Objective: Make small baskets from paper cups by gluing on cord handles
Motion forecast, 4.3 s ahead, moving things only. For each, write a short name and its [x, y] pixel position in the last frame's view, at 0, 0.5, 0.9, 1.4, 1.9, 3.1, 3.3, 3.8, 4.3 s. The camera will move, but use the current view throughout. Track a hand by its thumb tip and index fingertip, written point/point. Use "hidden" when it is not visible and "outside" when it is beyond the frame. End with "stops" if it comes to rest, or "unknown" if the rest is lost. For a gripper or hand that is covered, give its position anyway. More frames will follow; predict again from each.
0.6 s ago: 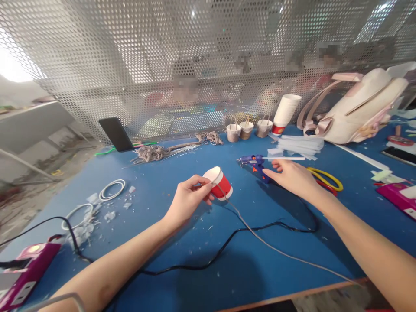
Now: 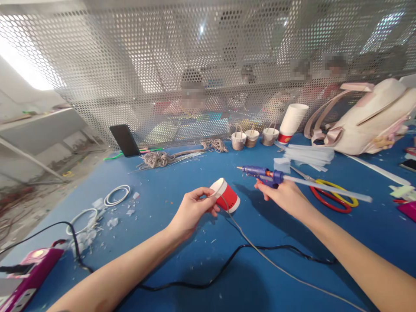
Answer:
blue hot glue gun: [263, 175] [256, 212] [255, 217] [255, 217] [255, 220] [264, 212] [265, 210] [265, 209] [272, 198]
left hand: [220, 196]/[217, 199] [222, 197]/[218, 202] [222, 199]/[219, 205] [223, 200]/[219, 204] [222, 201]/[218, 205] [220, 203]/[222, 207] [220, 203]/[222, 207] [220, 203]/[221, 208] [219, 202]/[213, 196]
right hand: [259, 185]/[262, 194] [245, 215]/[249, 221] [245, 219]/[250, 224] [245, 219]/[253, 226] [245, 222]/[256, 230] [251, 215]/[266, 227] [252, 214]/[268, 227] [253, 214]/[267, 227] [260, 203]/[265, 213]

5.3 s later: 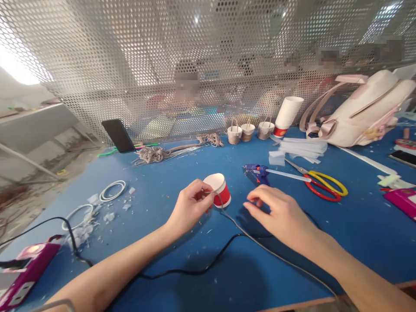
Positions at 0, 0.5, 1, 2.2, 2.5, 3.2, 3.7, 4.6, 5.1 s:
red and white paper cup: [218, 191] [219, 194] [222, 200] [225, 211] [225, 210] [225, 213] [224, 210] [222, 213] [222, 196]
length of grey-brown cord: [263, 247] [264, 249] [270, 253] [271, 254] [271, 254] [272, 252] [272, 254] [276, 254] [276, 255]
left hand: [215, 195]/[213, 199] [214, 198]/[212, 204] [216, 200]/[216, 206] [222, 202]/[220, 209] [222, 202]/[220, 208] [219, 200]/[217, 205] [215, 201]/[219, 201] [216, 202]/[219, 208] [215, 195]/[215, 201]
right hand: [250, 201]/[252, 206] [228, 199]/[231, 209] [233, 203]/[235, 206] [233, 197]/[233, 204] [233, 196]/[234, 203] [235, 194]/[231, 194] [233, 197]/[230, 201] [233, 201]/[231, 206] [232, 214]/[229, 215]

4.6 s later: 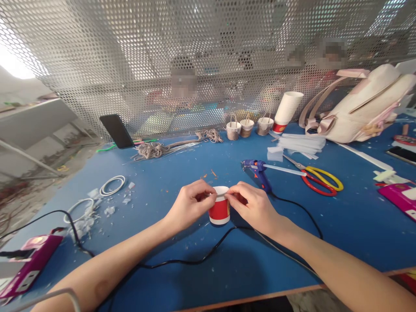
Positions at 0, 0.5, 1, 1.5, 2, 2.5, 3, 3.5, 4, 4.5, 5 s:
red and white paper cup: [219, 206] [219, 190] [215, 183] [209, 179] [209, 174] [209, 178] [218, 178] [225, 188] [231, 192] [228, 189] [226, 187]
length of grey-brown cord: [270, 244] [269, 245] [263, 232] [253, 223] [244, 210] [242, 210] [246, 212] [246, 220] [248, 227] stops
blue hot glue gun: [257, 168] [257, 168] [257, 168] [248, 161] [239, 168] [238, 178] [244, 185] [255, 195] [263, 200] [258, 204] [258, 204]
left hand: [213, 196]/[216, 202] [212, 189]/[212, 195] [209, 185]/[208, 191] [204, 180]/[205, 184] [204, 174]/[204, 178] [206, 177]/[206, 181] [215, 174]/[215, 180] [220, 181]/[219, 189] [227, 186]/[224, 194] [227, 187]/[222, 192] [228, 189]/[220, 191]
right hand: [230, 195]/[228, 200] [228, 207]/[226, 208] [264, 183]/[273, 190] [245, 168]/[246, 172] [233, 177]/[235, 183] [234, 185]/[239, 190] [242, 190]/[251, 196] [252, 202]/[258, 210] [259, 208]/[265, 216] [256, 210]/[260, 216] [257, 211]/[260, 217]

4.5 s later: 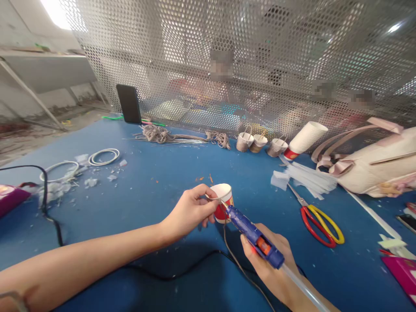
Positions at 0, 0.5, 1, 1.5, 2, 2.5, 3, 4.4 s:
length of grey-brown cord: [233, 256] [232, 256] [233, 257] [234, 259] [235, 259] [235, 259] [235, 259] [239, 264]
blue hot glue gun: [255, 236] [254, 236] [256, 234] [261, 227] [264, 225] [266, 227] [266, 228] [263, 192]
right hand: [246, 236]/[248, 246] [247, 238]/[248, 247] [249, 235]/[251, 244] [251, 230]/[255, 242] [254, 228]/[257, 240] [254, 229]/[258, 243] [254, 229]/[262, 245] [256, 198]/[260, 199]

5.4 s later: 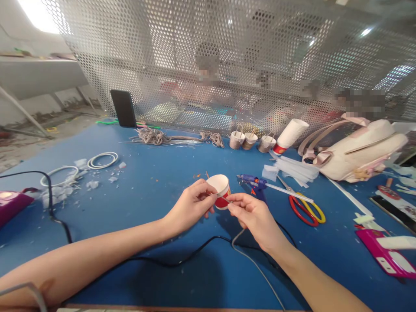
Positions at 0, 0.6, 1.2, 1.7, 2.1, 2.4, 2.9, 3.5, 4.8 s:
red and white paper cup: [220, 192] [229, 219] [229, 218] [229, 219] [229, 220] [229, 220] [226, 217] [224, 216] [225, 208]
length of grey-brown cord: [239, 251] [254, 260] [253, 259] [254, 258] [255, 257] [255, 255] [254, 254] [260, 264] [260, 263]
left hand: [218, 196]/[215, 201] [226, 210]/[225, 214] [227, 210]/[223, 214] [227, 208]/[223, 213] [224, 209]/[222, 214] [223, 210]/[222, 214] [217, 208]/[219, 210] [221, 210]/[222, 218] [217, 208]/[219, 215]
right hand: [228, 205]/[226, 203] [238, 206]/[234, 211] [240, 206]/[236, 211] [241, 204]/[238, 211] [241, 204]/[239, 210] [241, 204]/[239, 209] [238, 208]/[235, 211] [236, 214]/[230, 211] [235, 212]/[230, 210]

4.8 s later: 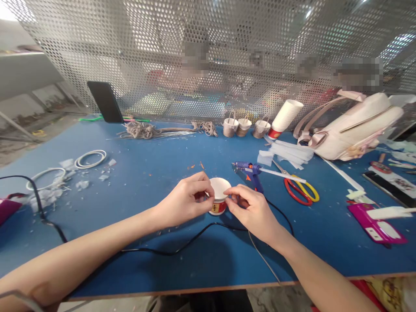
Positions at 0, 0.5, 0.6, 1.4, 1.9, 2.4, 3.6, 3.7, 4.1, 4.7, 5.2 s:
red and white paper cup: [218, 197] [216, 197] [217, 197] [214, 190] [213, 192] [207, 181] [206, 190] [206, 190] [206, 191] [208, 194] [208, 194]
length of grey-brown cord: [254, 244] [257, 249] [257, 249] [241, 230] [238, 237] [234, 226] [232, 237] stops
blue hot glue gun: [252, 171] [252, 171] [252, 171] [252, 171] [248, 170] [248, 197] [239, 215] [237, 219] [240, 218] [243, 214] [240, 220]
left hand: [210, 197]/[212, 204] [216, 200]/[218, 207] [217, 201]/[218, 206] [200, 190]/[208, 188] [205, 188]/[209, 191] [201, 185]/[202, 190] [204, 194]/[204, 199] stops
right hand: [229, 200]/[223, 198] [224, 200]/[220, 201] [224, 200]/[220, 201] [249, 196]/[260, 208] [242, 173]/[242, 177] [241, 202]/[242, 206] [235, 218]/[236, 222] [236, 220]/[235, 224] [236, 220]/[238, 225] [237, 217]/[242, 225] [238, 222]/[239, 228]

